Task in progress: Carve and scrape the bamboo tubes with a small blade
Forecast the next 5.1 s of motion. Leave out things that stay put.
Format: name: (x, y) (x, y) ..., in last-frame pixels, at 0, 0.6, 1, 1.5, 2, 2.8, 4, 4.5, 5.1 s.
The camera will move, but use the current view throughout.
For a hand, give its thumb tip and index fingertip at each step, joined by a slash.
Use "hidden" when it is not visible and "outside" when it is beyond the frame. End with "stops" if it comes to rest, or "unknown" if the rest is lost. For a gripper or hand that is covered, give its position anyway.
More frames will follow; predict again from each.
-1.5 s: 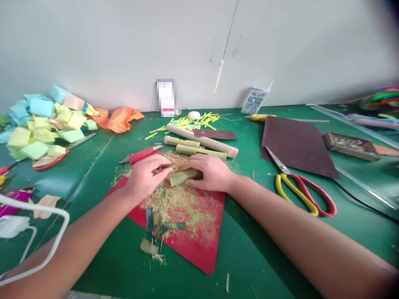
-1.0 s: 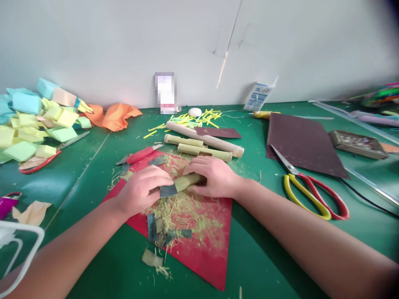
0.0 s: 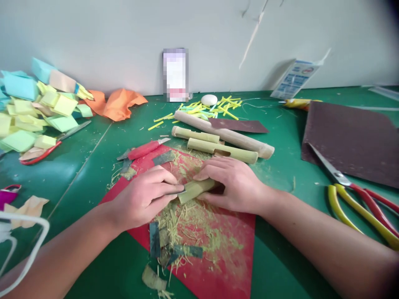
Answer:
green bamboo tube with a cut slot: (198, 188) (200, 188) (198, 187) (200, 186) (199, 183) (203, 182) (200, 182) (204, 180) (207, 178)
small piece of sandpaper: (176, 192) (178, 192) (180, 183) (186, 184) (178, 198) (196, 183) (190, 193) (194, 195) (203, 191)
right hand: (200, 192)/(199, 181) (200, 194)/(198, 181) (200, 193)/(200, 181) (199, 192)/(197, 180) (200, 191)/(193, 177) (199, 191)/(198, 180) (207, 188)/(197, 179) stops

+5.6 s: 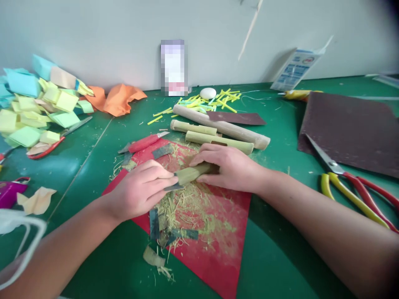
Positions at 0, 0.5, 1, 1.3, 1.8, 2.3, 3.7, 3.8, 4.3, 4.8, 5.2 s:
green bamboo tube with a cut slot: (196, 172) (198, 168) (199, 171) (200, 170) (197, 170) (202, 166) (199, 168) (200, 168) (195, 171) (200, 167) (198, 170)
small piece of sandpaper: (174, 186) (187, 177) (185, 178) (184, 176) (178, 181) (195, 176) (192, 178) (193, 177) (178, 184) (189, 175) (181, 185)
left hand: (174, 184)/(187, 178) (180, 181)/(190, 174) (182, 181)/(193, 175) (182, 179)/(192, 174) (174, 178)/(186, 176) (180, 179)/(191, 175) (178, 182)/(190, 178) (179, 183)/(190, 179) (177, 180)/(190, 177) (179, 177)/(190, 174) (175, 182)/(189, 179)

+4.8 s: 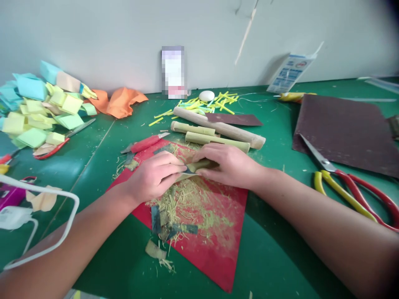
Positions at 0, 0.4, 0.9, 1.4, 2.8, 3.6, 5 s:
small piece of sandpaper: (188, 174) (180, 183) (195, 178) (181, 184) (195, 179) (188, 181) (197, 178)

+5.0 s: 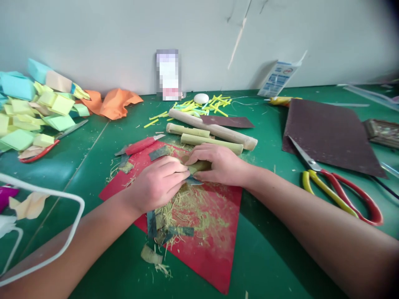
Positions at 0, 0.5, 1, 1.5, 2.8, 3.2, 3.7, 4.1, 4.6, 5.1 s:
green bamboo tube with a cut slot: (196, 168) (192, 170) (192, 170) (195, 169) (195, 175) (194, 176) (193, 173) (194, 174) (198, 172) (198, 172)
small piece of sandpaper: (193, 180) (177, 187) (177, 180) (190, 178) (176, 187) (180, 190) (180, 184) (180, 184) (193, 181) (192, 177)
left hand: (176, 183)/(187, 177) (171, 185)/(183, 180) (172, 180)/(183, 177) (178, 181)/(189, 178) (169, 187)/(182, 183) (173, 188)/(185, 183) (176, 185)/(187, 181) (175, 185)/(186, 182) (184, 184)/(192, 180) (182, 184)/(191, 181)
right hand: (194, 175)/(188, 167) (193, 177)/(188, 169) (193, 177)/(187, 169) (193, 177)/(187, 169) (201, 178)/(199, 171) stops

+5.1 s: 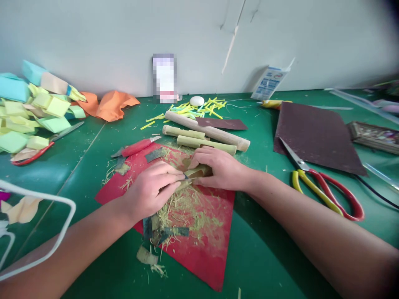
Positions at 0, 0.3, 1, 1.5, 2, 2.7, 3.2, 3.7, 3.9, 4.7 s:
small piece of sandpaper: (186, 178) (172, 189) (172, 189) (189, 182) (193, 180) (173, 193) (186, 184) (179, 147) (172, 138) (165, 143)
left hand: (177, 184)/(186, 181) (164, 191)/(175, 186) (172, 188)/(182, 184) (181, 187)/(191, 183) (184, 185)/(194, 181) (168, 193)/(181, 187) (178, 190)/(188, 185) (178, 156)/(172, 172) (173, 146)/(171, 154) (169, 152)/(166, 155)
right hand: (194, 180)/(193, 172) (193, 181)/(190, 174) (193, 182)/(191, 174) (193, 182)/(191, 174) (193, 182)/(193, 173) (194, 182)/(193, 175) (194, 181)/(194, 174) (212, 178)/(206, 171) (214, 181)/(210, 175) (206, 182)/(212, 179)

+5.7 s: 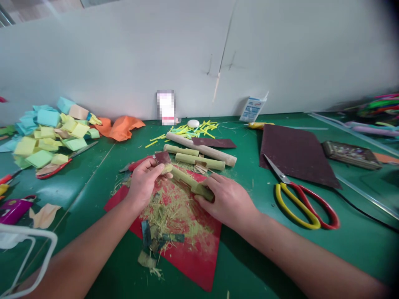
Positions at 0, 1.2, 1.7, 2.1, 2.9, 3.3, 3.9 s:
small piece of sandpaper: (163, 158) (158, 161) (159, 163) (163, 166) (171, 172) (167, 171) (175, 177)
left hand: (167, 163)/(163, 167) (167, 164)/(162, 164) (166, 167)/(164, 166) (171, 171)/(168, 169) (178, 177)/(175, 176) (176, 176)/(174, 173) (182, 183)/(180, 182)

